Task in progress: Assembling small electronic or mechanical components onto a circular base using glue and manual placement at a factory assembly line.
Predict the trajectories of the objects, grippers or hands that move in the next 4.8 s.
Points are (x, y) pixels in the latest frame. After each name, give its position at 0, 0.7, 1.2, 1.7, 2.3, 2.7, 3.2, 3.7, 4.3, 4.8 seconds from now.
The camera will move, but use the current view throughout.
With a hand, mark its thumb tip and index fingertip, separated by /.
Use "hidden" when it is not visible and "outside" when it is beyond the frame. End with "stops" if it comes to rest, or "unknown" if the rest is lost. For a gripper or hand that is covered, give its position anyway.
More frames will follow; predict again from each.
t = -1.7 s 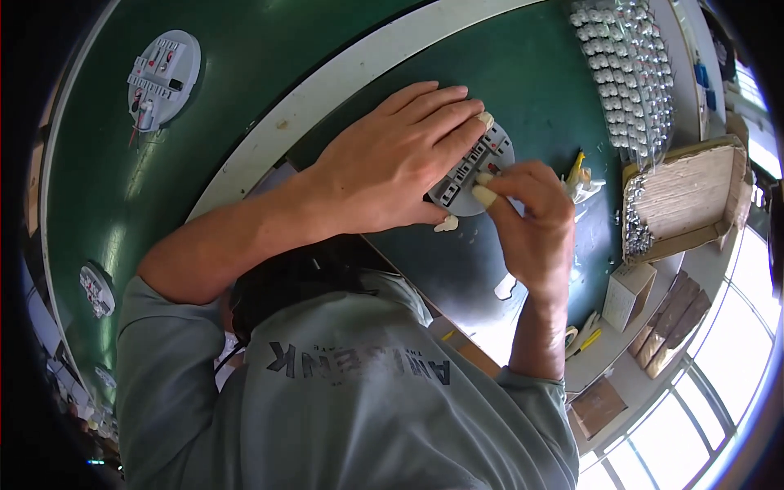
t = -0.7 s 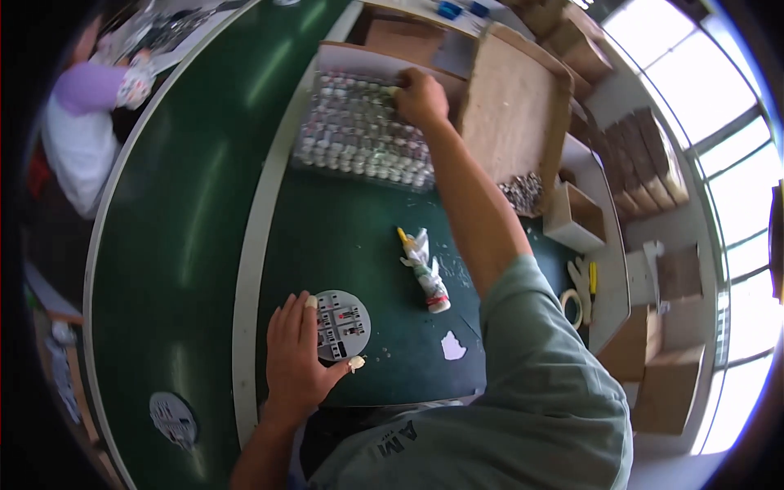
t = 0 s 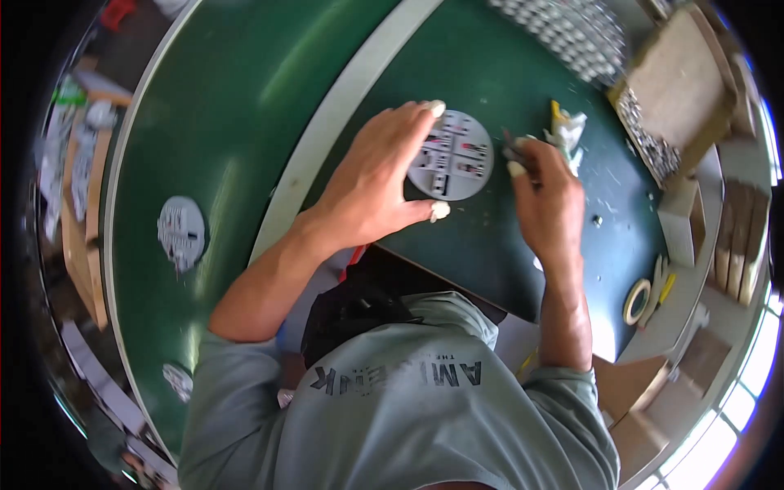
round gray plastic base: (448, 156) (438, 154) (441, 161) (452, 150) (453, 142) (456, 135) (455, 129) (456, 122) (476, 108) (437, 94)
glue tube with yellow nozzle: (567, 137) (567, 137) (573, 149) (578, 160) (573, 128) (576, 138) stops
small motor with wires: (514, 149) (404, 163) (410, 153) (410, 153) (410, 153) (420, 147) (430, 141) (440, 135) hidden hidden
small metal clip: hidden hidden hidden hidden hidden hidden hidden hidden (542, 104) (519, 91)
left hand: (431, 205)/(429, 102) (427, 193)/(429, 93) (432, 190)/(430, 104) (437, 188)/(440, 96) (439, 174)/(443, 94) (437, 180)/(440, 94) (420, 182)/(431, 108) (427, 165)/(408, 69) (454, 151)/(446, 66) (390, 53)/(422, 85)
right hand: (515, 170)/(517, 142) (448, 174)/(432, 160) (501, 151)/(497, 114) (566, 159)/(581, 131) (539, 146)/(560, 118) (484, 164)/(478, 148) (457, 146)/(462, 143) (574, 199)/(591, 188) (548, 119)/(538, 98) (512, 98)/(514, 86)

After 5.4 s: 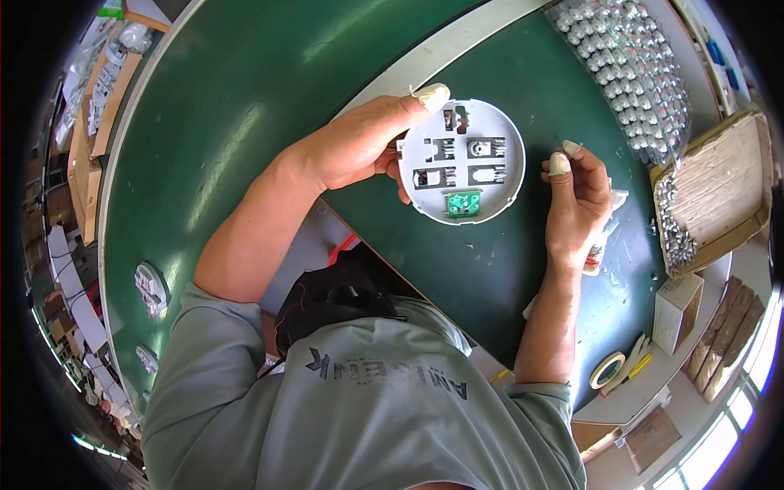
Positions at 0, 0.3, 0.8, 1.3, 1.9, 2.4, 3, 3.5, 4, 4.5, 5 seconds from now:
round gray plastic base: (462, 162) (459, 170) (458, 164) outside (277, 42) (249, 83) stops
round gray plastic base: hidden hidden hidden hidden outside (493, 148) (480, 190) (493, 168) (493, 168) (493, 168) (491, 155)
small motor with wires: hidden hidden hidden hidden hidden hidden hidden hidden (670, 72) (565, 133) (483, 156)
small metal clip: (561, 148) (559, 150) (554, 148) (549, 146) (539, 155) hidden hidden hidden hidden hidden hidden
left hand: (429, 81)/(456, 150) (429, 88)/(454, 151) (412, 100)/(446, 131) (365, 17)/outside outside (426, 109)/(425, 83) (455, 222)/(478, 137) (451, 225)/(476, 134) (458, 231)/(476, 140) (458, 202)/(501, 104) (464, 184)/(509, 99)
right hand: (558, 159)/(566, 144) (558, 160)/(564, 146) (555, 158)/(559, 145) (544, 155)/(547, 143) (534, 163)/(539, 154) (559, 138)/(564, 131) (498, 196)/(499, 186) (574, 131)/(578, 117) (659, 60)/(670, 53) (563, 146)/(575, 122) (489, 176)/(483, 162)

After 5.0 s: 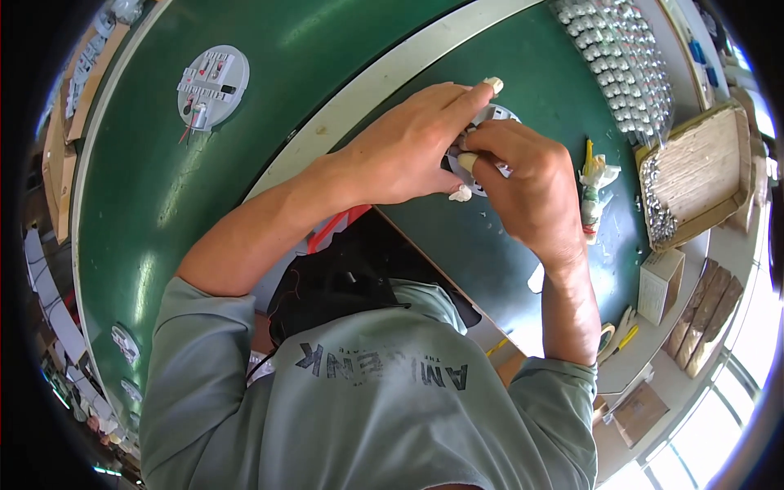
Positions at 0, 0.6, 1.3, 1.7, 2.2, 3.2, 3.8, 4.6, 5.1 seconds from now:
round gray plastic base: (485, 149) (490, 138) (502, 127) (502, 130) (504, 126) (511, 130) (502, 125) (503, 132) (504, 115)
glue tube with yellow nozzle: (593, 192) (593, 192) (534, 146) (591, 166) (607, 144) stops
small motor with wires: (466, 143) (483, 129) stops
left hand: (451, 176)/(500, 88) (462, 173)/(495, 85) (469, 168)/(501, 87) (468, 163)/(502, 86) (470, 156)/(503, 82) (479, 156)/(516, 91) (470, 162)/(502, 92) (474, 162)/(508, 96) (467, 157)/(506, 89)
right hand: (480, 169)/(473, 154) (517, 158)/(522, 125) (495, 149)/(534, 126) (570, 170)/(599, 147) (519, 160)/(518, 144) (529, 164)/(530, 152) (503, 160)/(507, 148) (521, 163)/(518, 149) (516, 143)/(521, 136)

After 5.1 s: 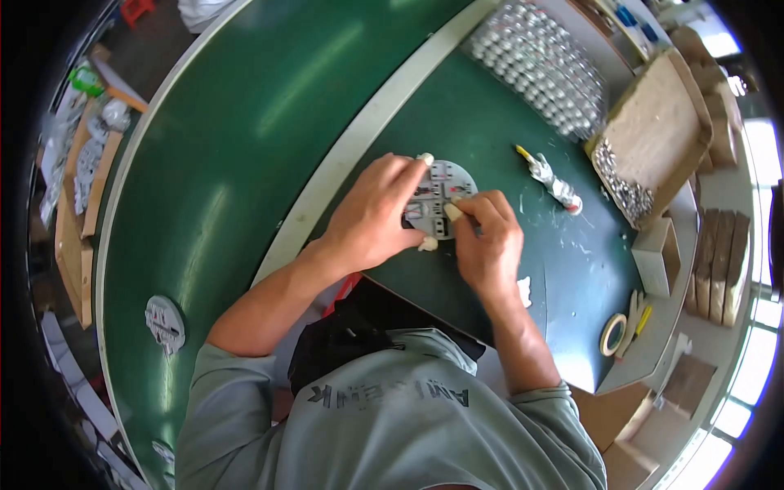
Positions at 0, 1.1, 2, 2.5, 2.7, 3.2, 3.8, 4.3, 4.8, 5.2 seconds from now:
round gray plastic base: (440, 200) (447, 201) (445, 217) (445, 226) (444, 223) (349, 92) (336, 117) stops
left hand: (421, 248)/(434, 173) (431, 186)/(438, 181) (419, 164)/(435, 201) (420, 167)/(432, 211) (418, 166)/(431, 209) (349, 127)/(336, 96) (411, 164)/(402, 108) (476, 233)/(489, 189) (476, 226)/(490, 183) (477, 211)/(487, 176)
right hand: (461, 219)/(463, 211) (540, 187)/(551, 170) (539, 181)/(550, 166) (538, 186)/(550, 168) (537, 184)/(550, 167) (526, 192)/(540, 174) (555, 196)/(567, 179) (561, 228)/(577, 213) stops

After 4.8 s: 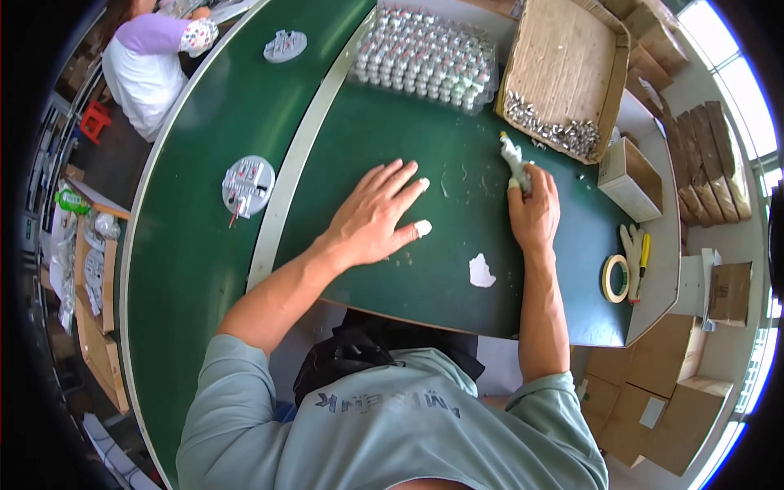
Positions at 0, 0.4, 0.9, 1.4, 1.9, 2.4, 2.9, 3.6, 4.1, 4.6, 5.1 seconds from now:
round gray plastic base: (285, 47) (285, 47) (280, 56) (281, 75) (260, 92) (354, 176) (401, 223) (407, 224) stops
small metal clip: hidden hidden hidden hidden hidden hidden hidden hidden (520, 119) (478, 201) (486, 232)
left hand: (421, 225)/(419, 180) (417, 210)/(414, 174) (280, 56)/(268, 42) (278, 63)/(263, 58) (245, 72)/(239, 78) (324, 144)/(314, 150) (389, 241)/(373, 186) (410, 271)/(381, 191) (425, 270)/(397, 200) (419, 273)/(393, 197) (417, 266)/(399, 201)
right hand: (515, 186)/(523, 164) (519, 187)/(528, 166) (520, 191)/(529, 171) (523, 193)/(533, 171) (517, 190)/(525, 168) (510, 190)/(519, 170) (510, 188)/(518, 168) (521, 119)/(518, 109) (526, 126)/(523, 118) (479, 214)/(479, 200) (479, 244)/(486, 229)

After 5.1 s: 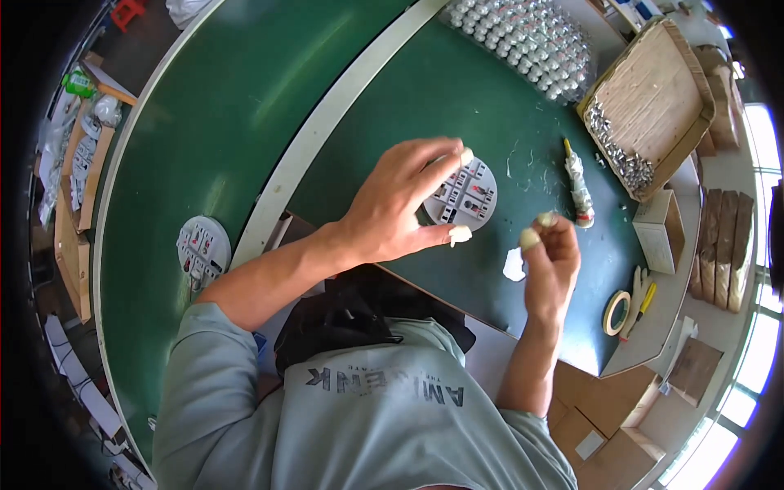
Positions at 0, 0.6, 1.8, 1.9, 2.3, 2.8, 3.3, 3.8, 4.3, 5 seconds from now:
small motor with wires: hidden hidden hidden hidden hidden hidden (561, 29) (537, 147) (450, 185) (455, 192)
small metal clip: (535, 225) (511, 270) (504, 197) (503, 193) hidden hidden hidden hidden hidden hidden
left hand: (459, 235)/(469, 160) (484, 285)/(496, 272) (347, 225)/(322, 151) (433, 230)/(443, 143) (452, 238)/(471, 164) (454, 242)/(469, 166) (456, 250)/(471, 175) (451, 221)/(470, 138) (440, 217)/(467, 135) (452, 222)/(468, 143)
right hand: (525, 235)/(536, 222) (506, 275)/(512, 261) (505, 205)/(510, 195) (502, 203)/(507, 191) (477, 214)/(476, 202) (540, 71)/(544, 60) (555, 34)/(567, 22) (532, 165)/(541, 145) (463, 204)/(454, 186) (581, 219)/(592, 198)

